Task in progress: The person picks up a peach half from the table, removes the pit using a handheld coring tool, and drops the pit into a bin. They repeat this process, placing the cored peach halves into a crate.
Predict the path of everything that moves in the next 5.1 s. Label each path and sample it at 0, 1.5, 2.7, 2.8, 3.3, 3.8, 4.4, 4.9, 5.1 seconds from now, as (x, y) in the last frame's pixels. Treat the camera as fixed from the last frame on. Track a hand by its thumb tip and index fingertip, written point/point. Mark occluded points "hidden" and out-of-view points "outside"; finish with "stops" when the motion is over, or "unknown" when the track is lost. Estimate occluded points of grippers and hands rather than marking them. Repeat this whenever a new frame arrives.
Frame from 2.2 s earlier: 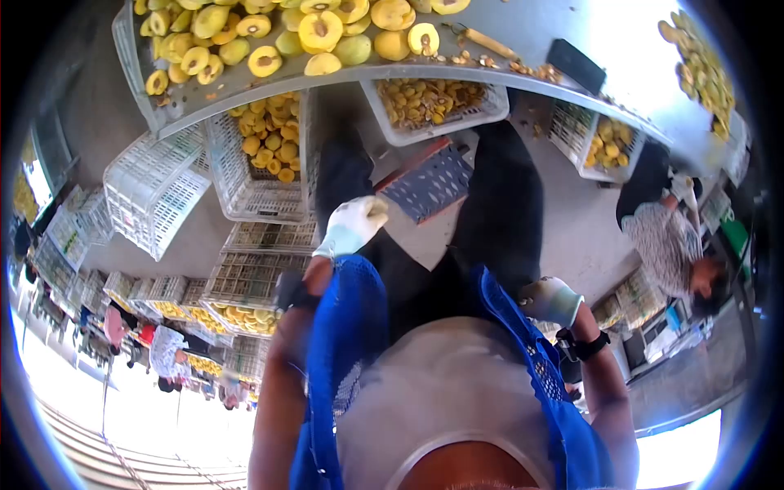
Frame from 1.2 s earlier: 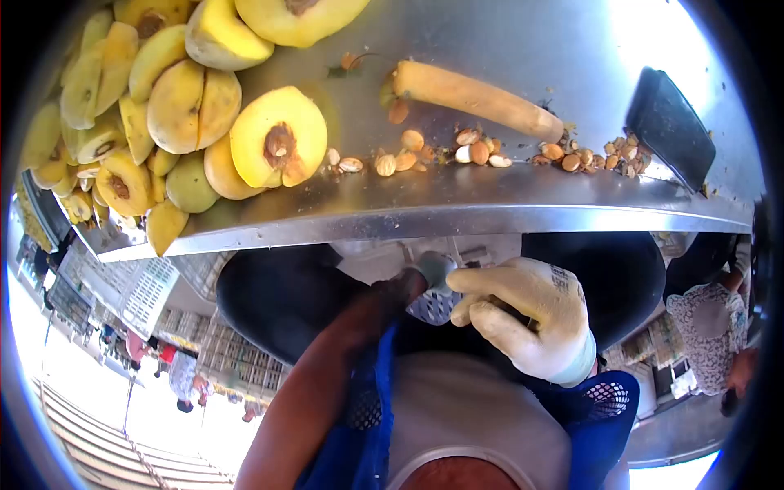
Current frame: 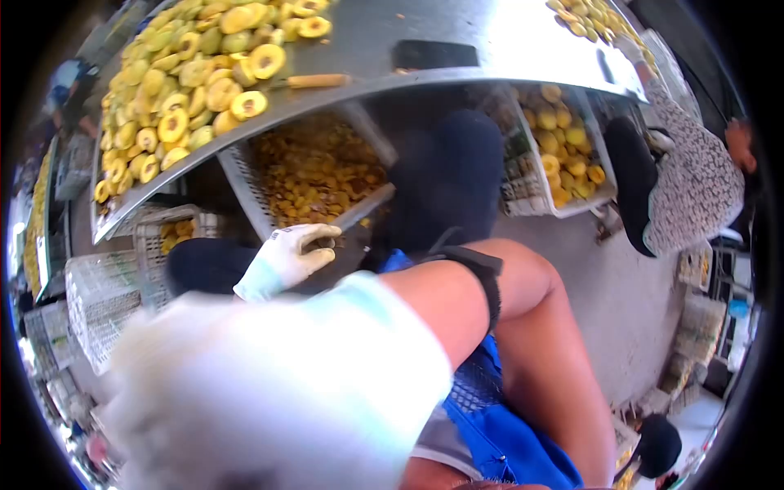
wooden-handled coring tool: (314, 81) (287, 61) (280, 58) (281, 54) (277, 56) (273, 56) (249, 79) (242, 110) (249, 106)
large yellow peach half: hidden (222, 96) (222, 80) (220, 80) (239, 81) (232, 77) (219, 112) (211, 119) (215, 119)
left hand: (332, 256)/(337, 233) (224, 105)/(218, 82) (209, 94)/(214, 62) (209, 94)/(213, 62) (234, 93)/(236, 60) (227, 91)/(228, 58) (216, 117)/(217, 94) (218, 128)/(207, 98) (222, 127)/(209, 97)
right hand: (213, 343)/(186, 326) (285, 67)/(290, 72) (270, 66)/(280, 77) (270, 61)/(281, 73) (262, 60)/(272, 77) (263, 51)/(270, 65) (243, 82)/(251, 89) (242, 128)/(240, 102) (247, 125)/(244, 98)

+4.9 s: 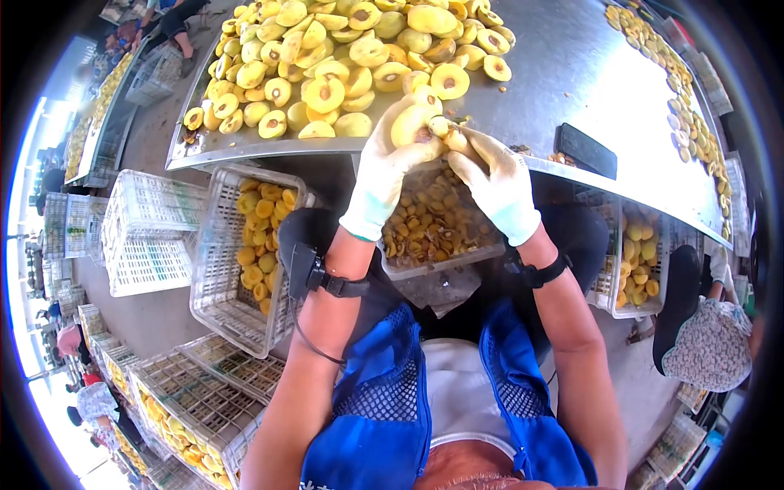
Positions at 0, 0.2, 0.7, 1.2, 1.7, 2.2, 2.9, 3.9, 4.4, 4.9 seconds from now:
wooden-handled coring tool: (452, 137) (464, 140) (472, 151) (473, 153) (463, 168) (464, 167) (491, 152) (462, 164) (463, 178) (465, 184)
large yellow peach half: (415, 127) (421, 131) (443, 131) (447, 133) (442, 143) (444, 142) (438, 154) (438, 135) (442, 145) (447, 152)
left hand: (428, 145)/(413, 99) (434, 147)/(416, 100) (445, 156)/(434, 104) (455, 162)/(440, 105) (463, 163)/(443, 121) (466, 162)/(446, 116) (445, 169)/(443, 135) (456, 153)/(442, 113) (466, 167)/(450, 129) (463, 172)/(458, 135)
right hand: (453, 161)/(460, 132) (460, 161)/(468, 132) (461, 173)/(468, 163) (464, 170)/(467, 169) (445, 184)/(447, 188) (448, 178)/(450, 184) (466, 162)/(466, 164) (447, 175)/(459, 175) (441, 185)/(446, 195) (443, 200)/(441, 204)

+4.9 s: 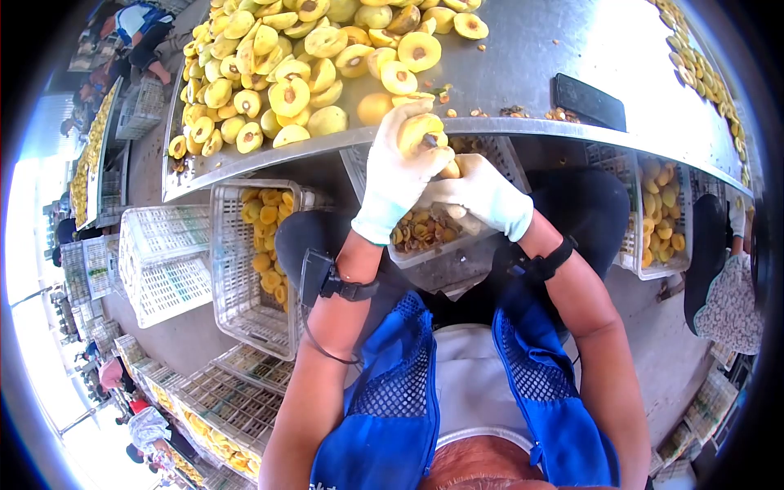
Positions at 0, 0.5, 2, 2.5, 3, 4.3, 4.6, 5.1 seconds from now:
wooden-handled coring tool: (447, 165) (435, 175) (461, 164) (450, 156) (446, 153) (440, 161) (441, 164) (441, 175)
orange-yellow peach half: (374, 108) (374, 108) (383, 100) (386, 115) (419, 136) (422, 152) (420, 152) (422, 163)
left hand: (443, 153)/(430, 112) (429, 138)/(439, 127) (400, 116)/(370, 92) (337, 100)/(385, 94) (386, 114)/(424, 115) (404, 126)/(429, 122) (411, 124)/(431, 129) (418, 134)/(439, 140)
right hand: (424, 188)/(426, 191) (426, 210)/(438, 213) (443, 192)/(450, 194) (437, 178)/(437, 176) (438, 171)/(442, 172) (441, 175)/(453, 172) (437, 177)/(449, 176) (440, 190)/(449, 189)

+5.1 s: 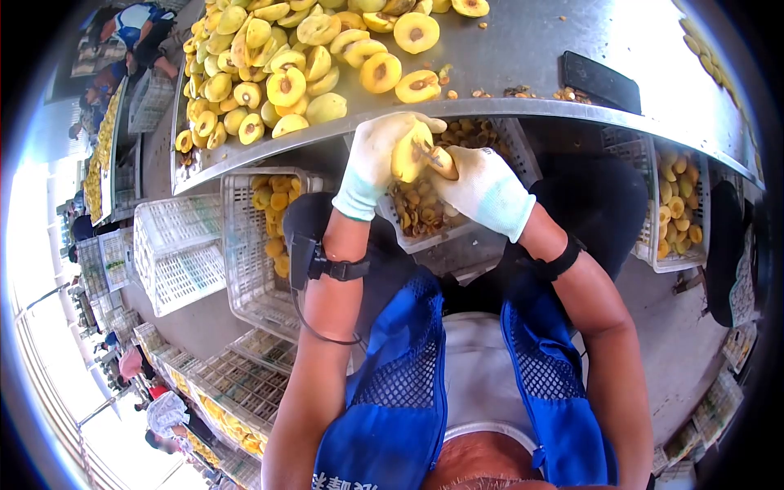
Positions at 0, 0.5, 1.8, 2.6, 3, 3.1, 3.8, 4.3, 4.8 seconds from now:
wooden-handled coring tool: (440, 160) (455, 151) (443, 175) (450, 164) (444, 175) (445, 176) (445, 149) (446, 146) (445, 156)
orange-yellow peach half: (412, 151) (426, 125) (437, 145) (298, 141) hidden hidden hidden hidden hidden
yellow peach half: (380, 72) (380, 72) (380, 72) (380, 72) (380, 72) (387, 71) (386, 94) (425, 117) (426, 129)
peach pit with yellow flesh: hidden hidden hidden (440, 145) (431, 154) (432, 155) (440, 123) hidden hidden
left hand: (409, 119)/(435, 124) (456, 143)/(426, 89) (429, 129)/(449, 118) (318, 143)/(304, 138) (375, 88)/(373, 55) (385, 78)/(394, 45) (386, 92)/(371, 71) (419, 126)/(402, 111) (415, 140)/(417, 103)
right hand: (439, 176)/(449, 174) (446, 166)/(447, 173) (431, 207)/(438, 222) (454, 177)/(465, 180) (444, 195)/(457, 193) (445, 199)/(459, 196) (434, 174)/(439, 177) (437, 159)/(447, 163) (433, 184)/(442, 192)

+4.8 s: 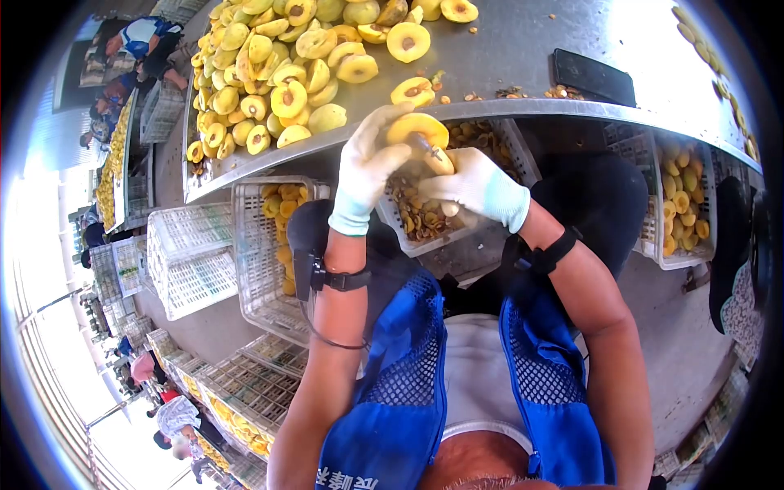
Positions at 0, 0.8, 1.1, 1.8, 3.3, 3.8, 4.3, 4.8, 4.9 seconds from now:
wooden-handled coring tool: (436, 159) (420, 185) (428, 174) (450, 136) (437, 154) (433, 171) (424, 174) (421, 167) (420, 164)
yellow peach half: (416, 134) (409, 151) hidden hidden hidden hidden hidden hidden hidden
yellow peach half: (413, 92) (413, 92) (413, 92) (418, 89) (424, 126) (420, 141) hidden hidden hidden
yellow peach half: (293, 136) (293, 136) (293, 136) (293, 136) (293, 136) (293, 136) (293, 136) (297, 119) (310, 118)
left hand: (405, 144)/(406, 110) (359, 117)/(410, 118) (292, 163)/(283, 154) (431, 96)/(420, 76) (420, 103)/(440, 111) (392, 108)/(430, 111) (280, 152)/(266, 143) (283, 114)/(285, 116) (299, 112)/(299, 115)
right hand: (425, 186)/(435, 193) (414, 224)/(421, 231) (421, 207)/(431, 209) (431, 159)/(440, 165) (426, 184)/(434, 188) (425, 208)/(428, 220) (413, 205)/(425, 204) (410, 192)/(420, 191) (408, 188)/(417, 187)

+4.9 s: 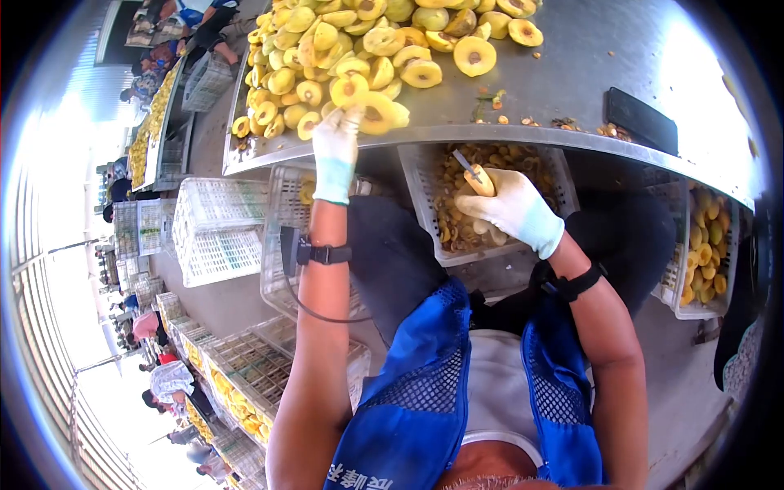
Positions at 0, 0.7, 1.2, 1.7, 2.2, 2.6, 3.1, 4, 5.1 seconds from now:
wooden-handled coring tool: (477, 179) (493, 159) (489, 162) (490, 172) (475, 188) (476, 193) (482, 177) (491, 150) (478, 170)
yellow peach half: (372, 114) (455, 133) (472, 135) (480, 142) (473, 164) (431, 156) hidden hidden hidden
yellow peach half: hidden (356, 112) (356, 112) (356, 112) (356, 112) (356, 112) (355, 108) (454, 145) (463, 143)
left hand: (362, 106)/(360, 108) (454, 137)/(448, 114) (469, 146)/(455, 112) (472, 156)/(466, 113) (470, 134)/(486, 143) (417, 127)/(440, 122) (350, 95)/(324, 81) (452, 139)/(445, 114) (460, 131)/(461, 116)
right hand: (462, 200)/(469, 200) (478, 171)/(489, 169) (472, 176)/(481, 183) (476, 196)/(482, 199) (467, 217)/(473, 219) (464, 228)/(465, 241) (460, 203)/(476, 208) (467, 160)/(464, 159) (473, 181)/(483, 183)

